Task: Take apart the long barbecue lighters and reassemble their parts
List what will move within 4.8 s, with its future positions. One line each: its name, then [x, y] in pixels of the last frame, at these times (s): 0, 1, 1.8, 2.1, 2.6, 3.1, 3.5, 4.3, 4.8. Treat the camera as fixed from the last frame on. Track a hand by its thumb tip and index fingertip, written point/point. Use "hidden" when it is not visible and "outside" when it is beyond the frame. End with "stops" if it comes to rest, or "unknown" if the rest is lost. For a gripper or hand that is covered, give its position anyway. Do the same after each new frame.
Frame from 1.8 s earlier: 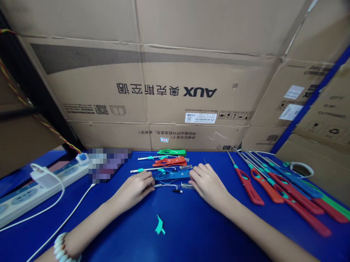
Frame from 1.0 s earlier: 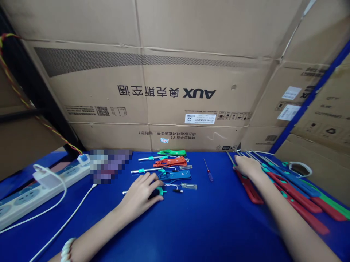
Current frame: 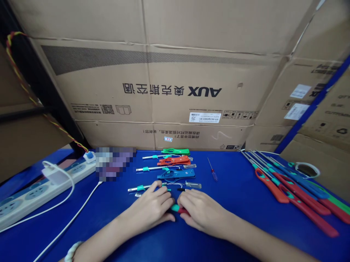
red barbecue lighter: [185, 210] [180, 222] [178, 212] [177, 213] [179, 212] [175, 209] [173, 207] stops
small red screwdriver: [213, 171] [213, 171] [213, 171] [213, 171] [213, 168] [209, 179] [204, 184] [203, 185] [201, 185]
left hand: [179, 216]/[170, 208] [152, 216]/[150, 218] [168, 205]/[167, 206] [167, 204]/[166, 207] [172, 205]/[172, 207] [180, 212]/[183, 209] [179, 210]/[182, 206] stops
right hand: [182, 213]/[182, 212] [187, 239]/[193, 240] [189, 197]/[189, 199] [200, 180]/[201, 185] [215, 169]/[216, 171] [204, 174]/[208, 176] [198, 184]/[203, 186] [198, 186]/[195, 176] [200, 182]/[204, 178]

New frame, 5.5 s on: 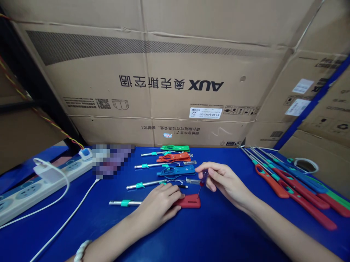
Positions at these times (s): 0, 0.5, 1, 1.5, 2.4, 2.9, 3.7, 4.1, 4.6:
small red screwdriver: [203, 181] [204, 182] [201, 184] [200, 184] [200, 183] [202, 181] [212, 174] stops
right hand: [207, 168]/[197, 172] [208, 167]/[201, 176] [208, 173]/[201, 173] [204, 178]/[205, 174] [208, 166]/[201, 177] [208, 168]/[201, 171] [213, 177]/[211, 181] [210, 188]/[207, 188] [201, 195]/[199, 201]

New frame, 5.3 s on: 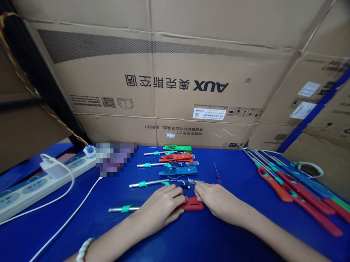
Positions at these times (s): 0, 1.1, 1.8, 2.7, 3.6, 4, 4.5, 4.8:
red barbecue lighter: [179, 205] [180, 206] [180, 206] [179, 207] [179, 211] stops
left hand: [183, 208]/[186, 206] [183, 210]/[187, 208] [184, 210]/[188, 207] [183, 213]/[188, 206] [172, 213]/[172, 214] [171, 219]/[171, 219] [173, 212]/[173, 217] [172, 213]/[173, 217]
right hand: [211, 198]/[202, 203] [212, 199]/[202, 204] [199, 198]/[201, 199] [199, 194]/[199, 192] [201, 216]/[200, 207] [191, 218]/[193, 212] stops

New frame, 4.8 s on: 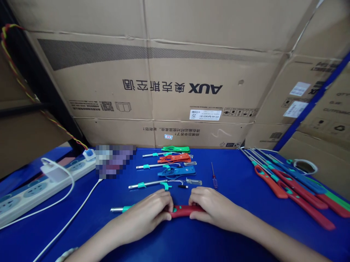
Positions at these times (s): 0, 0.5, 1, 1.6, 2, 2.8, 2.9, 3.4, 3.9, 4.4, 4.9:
red barbecue lighter: [179, 212] [178, 213] [179, 215] [178, 210] [177, 212] [179, 221] stops
red lighter casing half: hidden hidden [182, 209] [181, 203] [179, 202] [178, 202] [178, 203] [178, 203] [180, 198] stops
left hand: [171, 212]/[171, 216] [169, 214]/[170, 218] [170, 224]/[169, 218] [174, 202]/[170, 206] [174, 201]/[170, 206] [166, 198]/[166, 202] [167, 201]/[168, 203] [169, 201]/[169, 204] [171, 206]/[171, 205] [172, 209]/[173, 207] [173, 224]/[175, 214]
right hand: [190, 217]/[192, 211] [188, 219]/[191, 212] [190, 224]/[192, 211] [193, 221]/[193, 207] [190, 217]/[191, 211] [204, 186]/[202, 190] [204, 189]/[202, 191] [204, 188]/[200, 192] [206, 189]/[199, 192] [206, 190]/[199, 191] [207, 195]/[195, 196]

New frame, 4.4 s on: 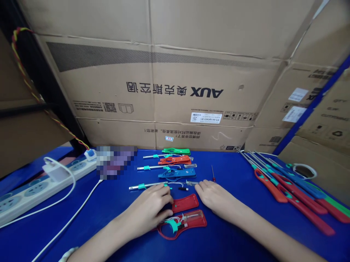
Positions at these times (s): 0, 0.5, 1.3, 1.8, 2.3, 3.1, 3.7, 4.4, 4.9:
red barbecue lighter: [179, 223] [179, 222] [179, 217] stops
green plastic trigger: [174, 226] [174, 226] [174, 217] [175, 217] [177, 217] [172, 211] [173, 237] [169, 237] [169, 237]
clear gas tank: [192, 217] [192, 216] [190, 211] stops
left hand: [172, 211]/[173, 208] [174, 226]/[175, 216] [166, 218]/[176, 210] [170, 214]/[173, 214] [178, 212]/[177, 216] [169, 204]/[172, 214] [171, 232]/[173, 242] [176, 212]/[174, 216] [167, 209]/[170, 211]
right hand: [206, 193]/[199, 193] [207, 197]/[196, 198] [189, 218]/[188, 207] [190, 213]/[190, 210] [191, 214]/[192, 213] [190, 216]/[190, 212] stops

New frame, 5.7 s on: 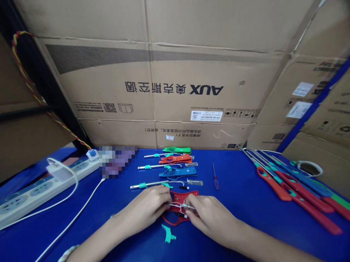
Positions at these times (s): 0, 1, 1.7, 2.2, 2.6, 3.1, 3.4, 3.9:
metal nozzle tube with wires: [131, 213] [138, 216] [141, 219] [140, 221] [145, 230] stops
clear gas tank: [190, 207] [190, 203] [192, 197] [193, 193] [198, 182] [188, 206] [188, 205] [191, 203]
left hand: [169, 203]/[170, 211] [174, 216]/[176, 216] [177, 207]/[172, 219] [176, 209]/[170, 222] [179, 214]/[178, 209] [182, 205]/[178, 215] [184, 206]/[179, 213] [184, 207]/[178, 211]
right hand: [190, 212]/[190, 212] [189, 208]/[188, 209] [190, 199]/[189, 200] [194, 190]/[193, 193] [198, 183]/[194, 184] [185, 208]/[186, 209] [186, 207]/[187, 209] [189, 204]/[188, 211]

